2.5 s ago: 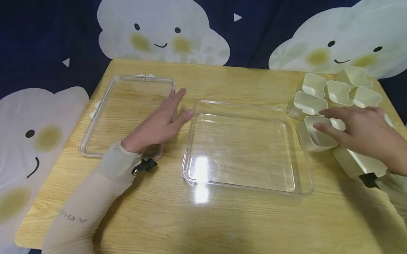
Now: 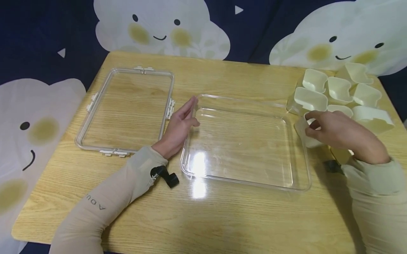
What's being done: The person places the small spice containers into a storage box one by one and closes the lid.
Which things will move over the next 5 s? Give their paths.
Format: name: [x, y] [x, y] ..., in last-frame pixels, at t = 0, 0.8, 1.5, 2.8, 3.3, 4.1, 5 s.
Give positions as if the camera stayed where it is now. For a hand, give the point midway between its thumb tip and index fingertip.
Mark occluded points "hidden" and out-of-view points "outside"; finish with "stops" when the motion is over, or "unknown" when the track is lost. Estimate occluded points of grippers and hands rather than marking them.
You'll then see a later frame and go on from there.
small cream spice container: [310, 131] [314, 124] [323, 113] [312, 112] [292, 132] [280, 154] [277, 161]
right hand: [307, 125] [317, 117] [329, 110] [319, 119] [300, 139] [283, 159] [282, 176]

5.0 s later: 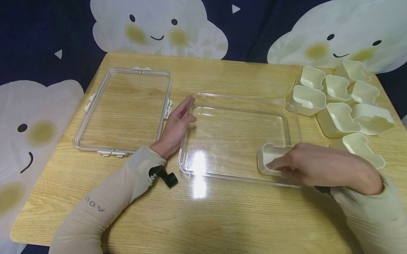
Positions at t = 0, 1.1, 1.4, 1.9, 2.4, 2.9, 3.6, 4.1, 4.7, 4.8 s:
small cream spice container: [275, 159] [276, 165] [276, 166] [281, 168] stops
right hand: [280, 175] [276, 181] [275, 179] [285, 158] [309, 132] [325, 113] [336, 104] [329, 111] [328, 115] [328, 115]

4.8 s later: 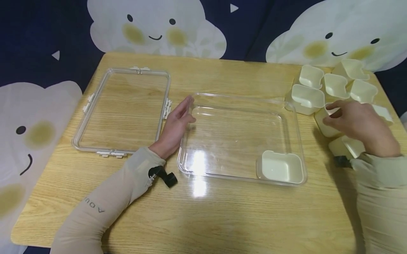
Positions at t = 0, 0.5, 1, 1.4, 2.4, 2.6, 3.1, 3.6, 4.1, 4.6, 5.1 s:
small cream spice container: [330, 121] [328, 120] [328, 121] [331, 120] [336, 117] [337, 116] [335, 114] [320, 112] [306, 113] [299, 118] [294, 123]
right hand: [327, 114] [329, 113] [330, 114] [334, 113] [340, 110] [342, 110] [340, 109] [323, 115] [312, 120] [303, 127] [296, 131]

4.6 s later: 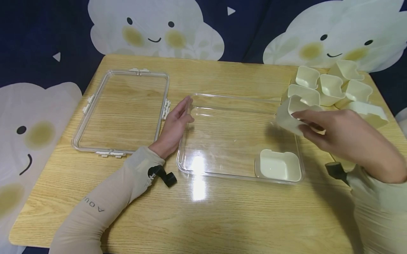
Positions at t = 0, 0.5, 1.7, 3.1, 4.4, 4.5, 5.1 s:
small cream spice container: [294, 115] [290, 120] [274, 136] [272, 139] stops
right hand: [299, 125] [293, 129] [276, 147] [272, 152] [273, 149] [275, 148] [303, 134]

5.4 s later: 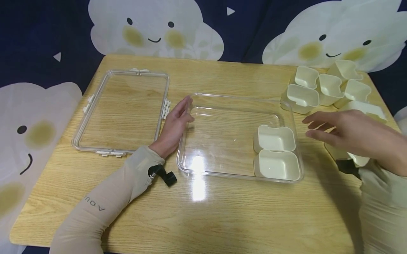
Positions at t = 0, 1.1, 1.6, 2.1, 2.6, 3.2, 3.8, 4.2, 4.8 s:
small cream spice container: [348, 155] [348, 155] [348, 155] [344, 148] [330, 140] [316, 130] [310, 125] [309, 123] [307, 116]
right hand: [306, 129] [334, 128] [344, 136] [337, 141] [323, 132] [313, 132] [308, 128] [307, 127] [310, 122]

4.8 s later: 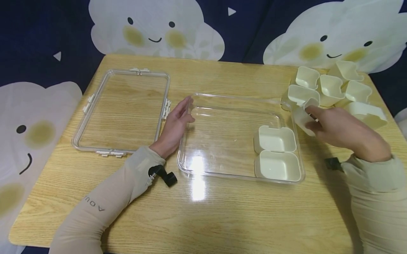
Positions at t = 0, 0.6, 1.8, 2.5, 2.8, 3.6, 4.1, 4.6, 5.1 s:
small cream spice container: [308, 117] [309, 109] [301, 99] [285, 106] [281, 109] [276, 114] [275, 115] stops
right hand: [310, 123] [314, 117] [297, 112] [281, 120] [279, 122] [274, 126] [273, 126] [271, 128] [269, 130]

